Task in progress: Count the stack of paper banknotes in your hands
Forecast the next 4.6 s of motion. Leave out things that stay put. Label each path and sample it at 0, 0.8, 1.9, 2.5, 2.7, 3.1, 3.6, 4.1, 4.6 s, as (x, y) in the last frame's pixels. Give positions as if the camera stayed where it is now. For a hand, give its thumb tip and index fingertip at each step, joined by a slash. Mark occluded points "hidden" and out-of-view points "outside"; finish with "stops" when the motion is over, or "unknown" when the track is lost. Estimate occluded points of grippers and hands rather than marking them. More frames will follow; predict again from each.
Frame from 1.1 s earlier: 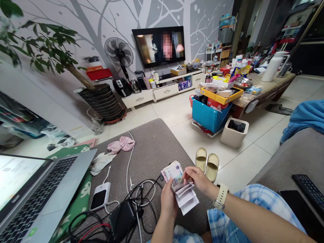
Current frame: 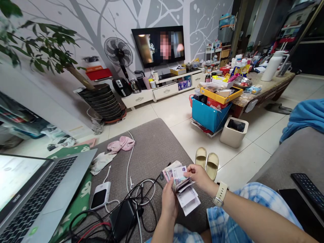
right hand: (183, 174)/(188, 175) (181, 178)/(184, 178) (183, 172)/(188, 173) (182, 172)/(186, 176) (182, 171)/(187, 176) (183, 169)/(184, 179) (181, 178)/(185, 176) (181, 181)/(186, 174) (180, 181)/(185, 175)

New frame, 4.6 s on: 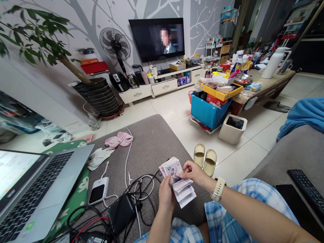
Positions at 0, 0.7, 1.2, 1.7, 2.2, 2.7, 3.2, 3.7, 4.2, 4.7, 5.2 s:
right hand: (179, 177)/(184, 171) (179, 175)/(184, 172) (181, 171)/(186, 172) (181, 171)/(185, 173) (181, 171)/(183, 172) (181, 166)/(183, 176) stops

